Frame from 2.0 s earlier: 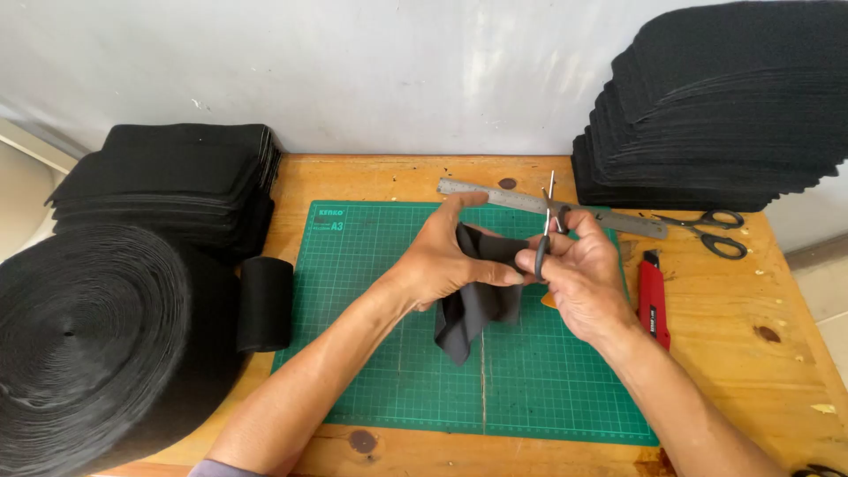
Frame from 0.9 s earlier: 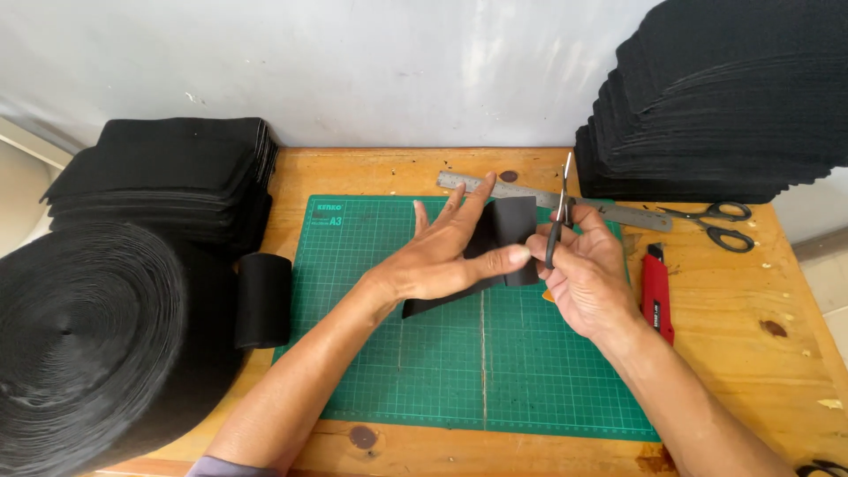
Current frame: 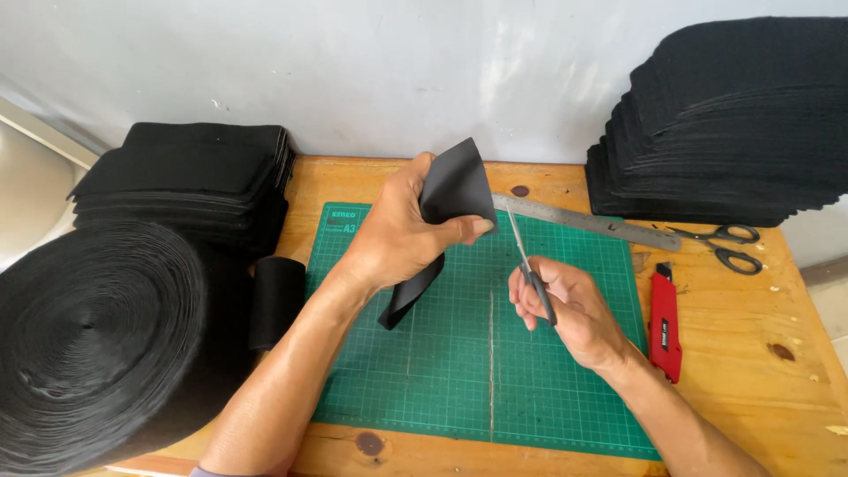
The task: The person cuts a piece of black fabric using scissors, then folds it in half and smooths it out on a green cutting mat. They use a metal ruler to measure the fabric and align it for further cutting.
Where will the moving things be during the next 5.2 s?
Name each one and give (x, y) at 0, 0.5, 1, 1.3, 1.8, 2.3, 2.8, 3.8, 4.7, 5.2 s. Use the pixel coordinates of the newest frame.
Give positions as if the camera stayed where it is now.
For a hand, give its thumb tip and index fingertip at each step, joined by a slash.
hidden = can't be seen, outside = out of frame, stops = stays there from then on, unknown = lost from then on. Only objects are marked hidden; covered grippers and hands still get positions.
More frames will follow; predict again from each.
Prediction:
left hand: (482, 227)/(464, 199) (485, 221)/(470, 196) (485, 219)/(474, 198) (491, 219)/(483, 198) (492, 223)/(486, 201) (496, 224)/(490, 202) (499, 226)/(493, 202) (498, 227)/(489, 201) (497, 227)/(488, 201) (502, 233)/(493, 206)

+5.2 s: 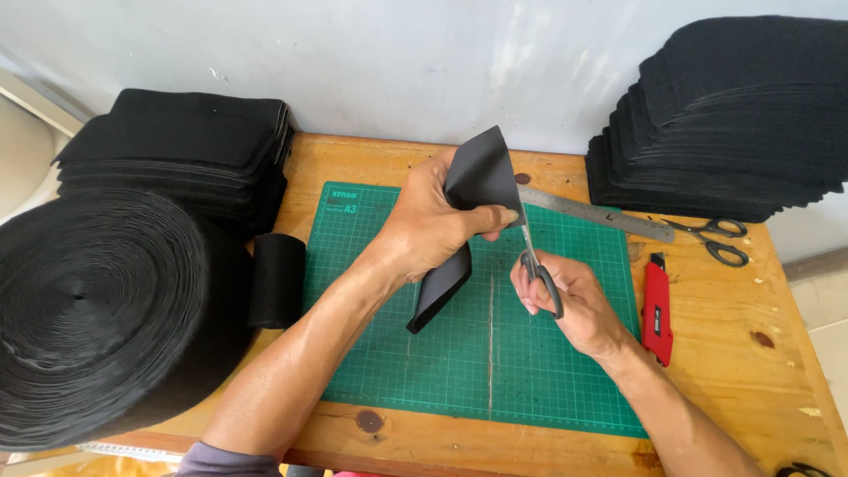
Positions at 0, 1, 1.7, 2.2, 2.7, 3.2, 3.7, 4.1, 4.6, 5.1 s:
left hand: (517, 212)/(508, 186) (521, 224)/(516, 198) (514, 221)/(516, 210) (521, 218)/(525, 209) (521, 210)/(520, 194) (520, 214)/(516, 200) (521, 207)/(515, 194) (508, 199)/(503, 189) stops

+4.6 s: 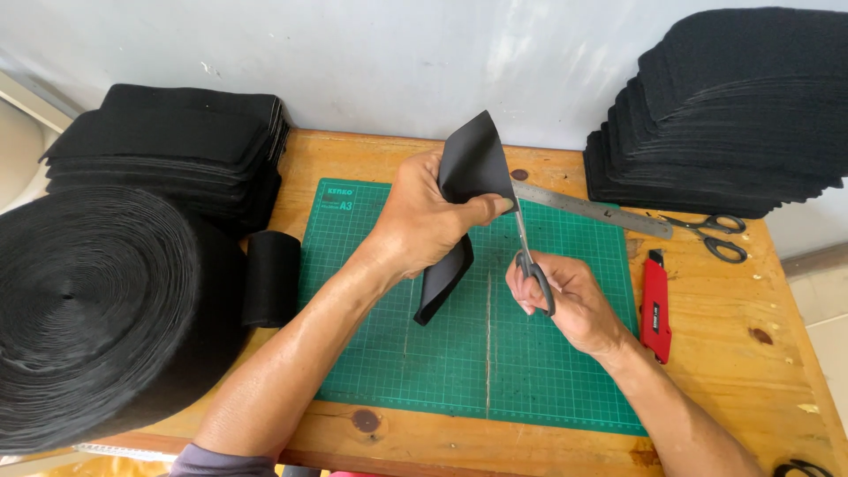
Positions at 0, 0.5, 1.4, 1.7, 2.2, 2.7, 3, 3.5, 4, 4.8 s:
left hand: (515, 198)/(510, 184) (514, 194)/(506, 184) (508, 205)/(502, 196) (504, 207)/(498, 197) (511, 209)/(503, 197) (510, 198)/(502, 189) (518, 198)/(512, 187) stops

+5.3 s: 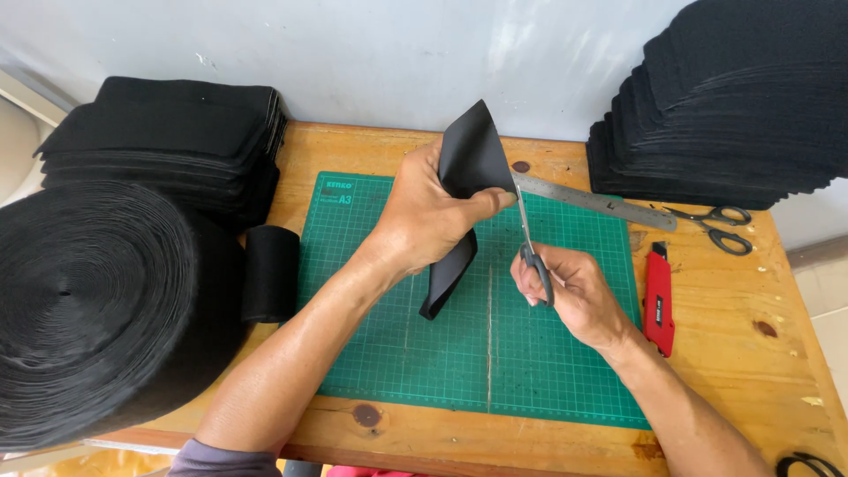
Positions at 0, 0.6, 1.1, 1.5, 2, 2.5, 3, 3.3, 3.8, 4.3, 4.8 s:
black fabric strip: (468, 182) (479, 183) (480, 225) (478, 226) (479, 227) (484, 235) (479, 231) (481, 229) (481, 232) (482, 243) (483, 242)
black-handled scissors: (529, 244) (552, 232) (539, 244) (543, 239) (537, 242) (543, 246) (541, 243) (539, 240) (536, 245) (546, 246) (547, 246)
left hand: (513, 191)/(509, 171) (516, 180)/(512, 170) (509, 188)/(506, 183) (518, 188)/(514, 185) (511, 194)/(508, 188) (519, 201)/(514, 198) (517, 194)/(509, 193) (519, 193)/(510, 192) (514, 196)/(507, 194) (527, 210)/(520, 204) (525, 212)/(523, 203)
right hand: (522, 271)/(529, 297) (549, 251)/(534, 272) (522, 267)/(526, 286) (535, 263)/(528, 282) (524, 264)/(532, 288) (527, 267)/(532, 290) (531, 263)/(535, 289) (525, 262)/(541, 291) (527, 262)/(536, 292) (525, 262)/(534, 286) (529, 264)/(535, 285)

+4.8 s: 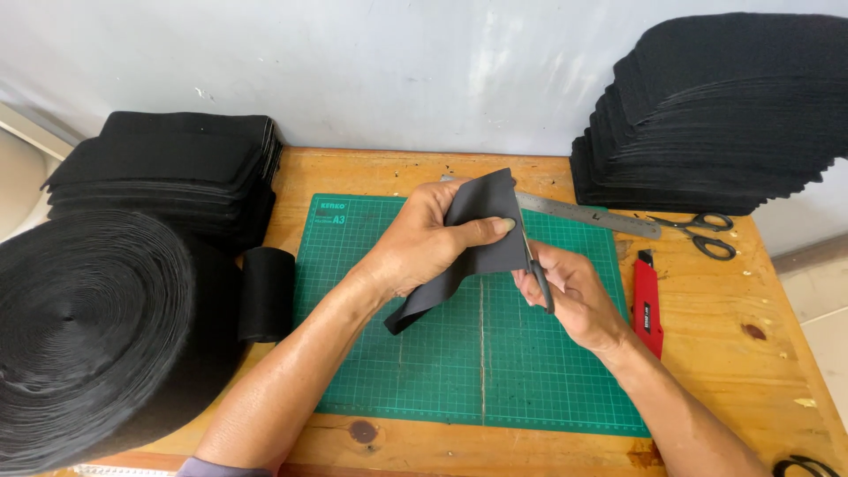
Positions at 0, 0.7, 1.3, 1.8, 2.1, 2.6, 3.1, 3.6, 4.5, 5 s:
black fabric strip: (469, 257) (474, 254) (476, 265) (482, 268) (480, 269) (480, 271) (477, 268) (479, 266) (418, 239) (425, 266)
black-handled scissors: (531, 258) (529, 251) (525, 254) (529, 257) (529, 253) (529, 255) (529, 257) (567, 219) (566, 242) (582, 263)
orange plastic scraper: hidden hidden hidden hidden hidden hidden hidden hidden (587, 317) (609, 306)
left hand: (507, 227)/(505, 218) (498, 200)/(502, 212) (498, 209)/(498, 219) (505, 209)/(506, 219) (507, 213)/(509, 222) (510, 214)/(509, 227) (508, 213)/(509, 224) (506, 214)/(511, 223) (422, 181)/(416, 190) (448, 215)/(452, 204)
right hand: (515, 277)/(522, 296) (519, 276)/(525, 295) (510, 279)/(516, 292) (519, 279)/(525, 304) (514, 275)/(528, 298) (518, 275)/(529, 300) (514, 278)/(524, 299) (569, 236)/(525, 246) (569, 274)/(604, 260) (594, 289)/(612, 280)

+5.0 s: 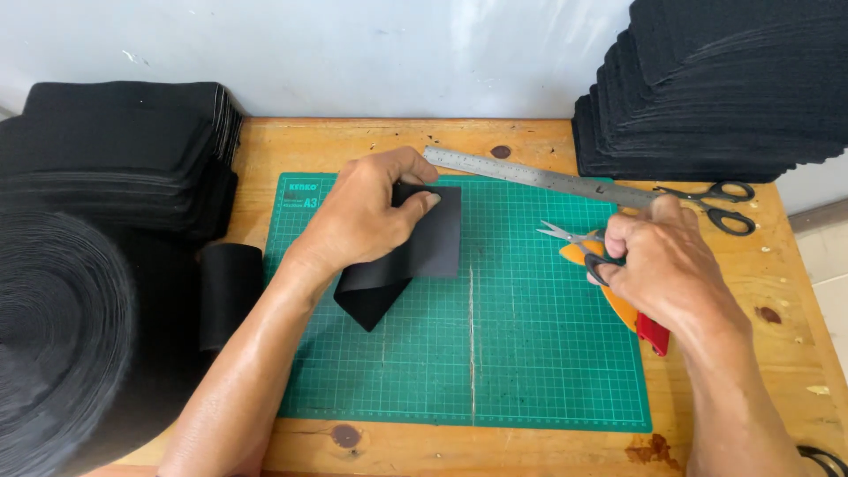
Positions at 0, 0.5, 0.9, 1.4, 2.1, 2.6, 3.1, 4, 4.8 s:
black fabric strip: (404, 258) (436, 276) (479, 289) (483, 273) (479, 269) (477, 245) (471, 245) (474, 229) (488, 290)
black-handled scissors: (583, 244) (613, 261) (575, 255) hidden hidden hidden hidden hidden hidden
orange plastic scraper: (612, 291) (625, 303) (629, 327) stops
red utility knife: (651, 329) (649, 317) (660, 333) (672, 350) hidden hidden hidden hidden hidden
left hand: (429, 199)/(433, 185) (470, 225)/(461, 209) (500, 243)/(519, 231) (436, 275)/(443, 247) (394, 280)/(408, 244) (383, 291)/(384, 211) (355, 209)/(371, 249) (368, 224)/(335, 262) (364, 251)/(393, 272)
right hand: (596, 272)/(615, 262) (651, 282)/(651, 285) (571, 218)/(552, 214) (562, 242)/(575, 241) (573, 257)/(579, 241) (584, 252)/(615, 213) (604, 237)/(593, 236) (603, 236)/(601, 224) (573, 295)/(574, 261)

